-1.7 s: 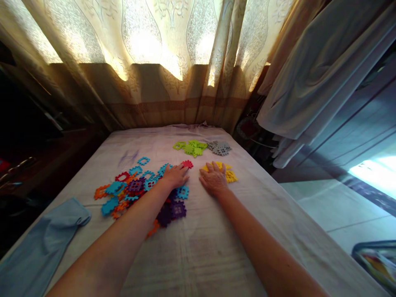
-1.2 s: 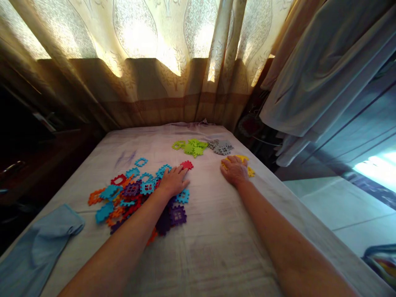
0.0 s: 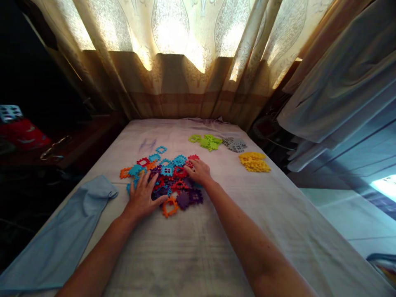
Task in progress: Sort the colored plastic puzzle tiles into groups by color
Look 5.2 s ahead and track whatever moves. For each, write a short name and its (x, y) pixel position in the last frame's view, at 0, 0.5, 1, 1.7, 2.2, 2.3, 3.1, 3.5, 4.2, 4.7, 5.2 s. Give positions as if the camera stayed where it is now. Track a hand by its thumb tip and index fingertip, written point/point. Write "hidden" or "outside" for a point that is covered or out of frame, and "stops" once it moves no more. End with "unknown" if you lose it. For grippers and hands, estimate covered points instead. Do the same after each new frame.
purple window tile: hidden hidden hidden (198, 208) (215, 193) (223, 192) (223, 195) stops
purple triangle tile: hidden hidden hidden hidden hidden hidden (168, 214) (199, 195) (223, 192) stops
purple square frame tile: hidden hidden hidden hidden hidden hidden hidden (161, 208) (162, 204) (170, 209) (207, 191)
left hand: (165, 194)/(158, 175) (166, 208)/(166, 190) (155, 199)/(158, 196) (154, 202)/(156, 193) (154, 203)/(156, 195) (157, 205)/(157, 199) (163, 215)/(165, 207) (163, 214)/(162, 195) (162, 212)/(156, 199) (168, 219)/(166, 200) (160, 211)/(159, 195)
right hand: (185, 166)/(188, 161) (177, 209)/(180, 188) (191, 197)/(187, 194) (194, 216)/(194, 198) (210, 198)/(214, 190) (218, 194)/(223, 189) (176, 214)/(173, 207) (198, 195)/(195, 193) (233, 190)/(231, 185) (182, 210)/(181, 211) (208, 193)/(206, 195)

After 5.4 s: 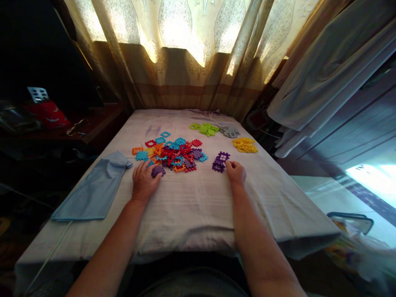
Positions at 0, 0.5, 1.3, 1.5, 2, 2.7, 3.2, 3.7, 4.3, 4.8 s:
solid purple square tile: (158, 171) (158, 171) (176, 174) (183, 171) (217, 159) (216, 158) (216, 158) hidden hidden hidden
solid purple square tile: hidden hidden (189, 163) (189, 163) (189, 163) (189, 163) (191, 163) (203, 159) (216, 161) (215, 159)
left hand: (159, 173)/(157, 166) (159, 177)/(154, 167) (177, 180)/(173, 167) (185, 177)/(182, 163) (176, 170)/(177, 163) (169, 172)/(169, 172) (159, 170)/(158, 170) (156, 168)/(154, 168) (155, 165)/(152, 165) (156, 165)/(153, 164)
right hand: (226, 161)/(225, 165) (229, 163)/(228, 167) (186, 172)/(185, 171) (189, 170)/(188, 169) (222, 157)/(222, 157) (199, 165)/(199, 165) (190, 167)/(193, 164) (204, 163)/(208, 160) (224, 160)/(227, 161) (197, 164)/(194, 163)

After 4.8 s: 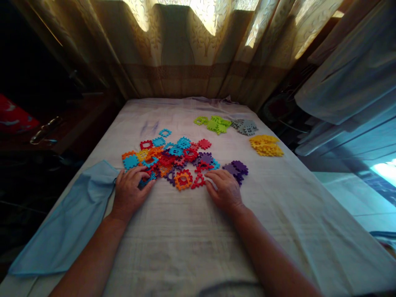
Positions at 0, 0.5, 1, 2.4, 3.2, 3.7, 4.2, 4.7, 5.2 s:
pile of mixed-color tiles: (170, 162) (170, 162) (170, 162) (170, 162) (170, 162) (170, 162) (170, 162) (167, 157) (161, 158)
purple triangle tile: (172, 177) (170, 177) (173, 177) (247, 170) (245, 173) (245, 173) hidden hidden hidden
purple square frame tile: hidden (152, 177) (152, 177) (152, 177) (150, 178) (192, 165) (240, 164) hidden hidden
left hand: (152, 180)/(149, 178) (146, 176)/(144, 175) (145, 176)/(143, 176) (145, 176)/(144, 176) (143, 173)/(142, 174) (143, 174)/(143, 174) (145, 175)/(144, 173) (183, 176)/(183, 162) (167, 176)/(162, 164)
right hand: (208, 180)/(203, 176) (169, 186)/(170, 179) (176, 187)/(173, 184) (243, 171)/(242, 166) (154, 184)/(153, 180) (200, 166)/(196, 164) (252, 160)/(250, 158) (199, 171)/(201, 160) (183, 183)/(179, 175)

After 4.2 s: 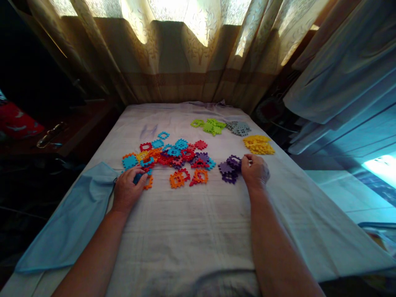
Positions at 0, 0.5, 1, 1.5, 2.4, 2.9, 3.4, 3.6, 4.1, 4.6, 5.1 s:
pile of mixed-color tiles: (168, 159) (166, 157) (161, 158) (158, 161) stops
light blue window tile: (210, 163) (210, 163) (210, 163) (210, 163) (210, 163) (205, 163) (190, 174) stops
purple triangle tile: hidden hidden (201, 155) (201, 155) (201, 155) (201, 155) (198, 158) (198, 159) (198, 162) (237, 156) (239, 160)
left hand: (146, 174)/(144, 173) (181, 174)/(181, 161) (166, 175)/(161, 164) (183, 195)/(185, 178) (182, 193)/(186, 183) (180, 190)/(182, 183) stops
right hand: (245, 158)/(244, 156) (196, 170)/(198, 160) (182, 181)/(178, 173) (197, 167)/(196, 160) (225, 160)/(228, 157) (206, 166)/(206, 165) (198, 167)/(195, 166) (203, 165)/(200, 162) (200, 167)/(198, 165) (240, 158)/(238, 157) (236, 157)/(232, 156)

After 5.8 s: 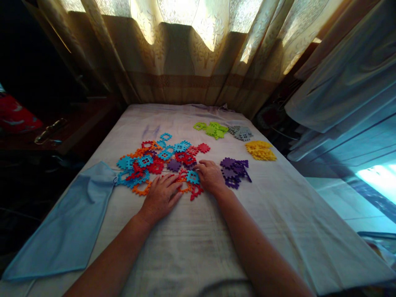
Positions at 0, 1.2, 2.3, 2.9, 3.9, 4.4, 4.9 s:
solid purple square tile: (192, 166) (222, 167) stops
purple window tile: hidden hidden (182, 156) (183, 157) (205, 155) (220, 148) (241, 164)
right hand: (198, 171)/(193, 167) (228, 161)/(225, 161) (197, 163)/(193, 161) (186, 161)/(188, 158) (205, 162)/(209, 158) (221, 154)/(220, 154) (241, 166)/(245, 165)

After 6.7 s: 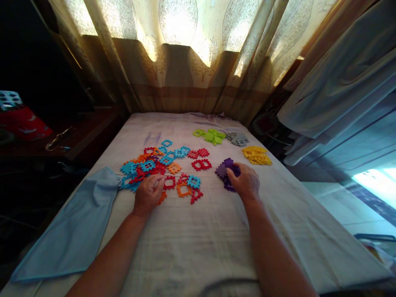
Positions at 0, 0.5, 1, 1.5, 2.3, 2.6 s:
left hand: (163, 180)/(164, 179) (160, 179)/(163, 179) (141, 174)/(143, 170) (143, 175)/(143, 169) (145, 176)/(148, 172) (146, 176)/(148, 172)
right hand: (228, 169)/(233, 165) (231, 169)/(231, 166) (172, 172)/(170, 170) (155, 166)/(153, 161) (149, 161)/(151, 159) (154, 155)/(152, 153)

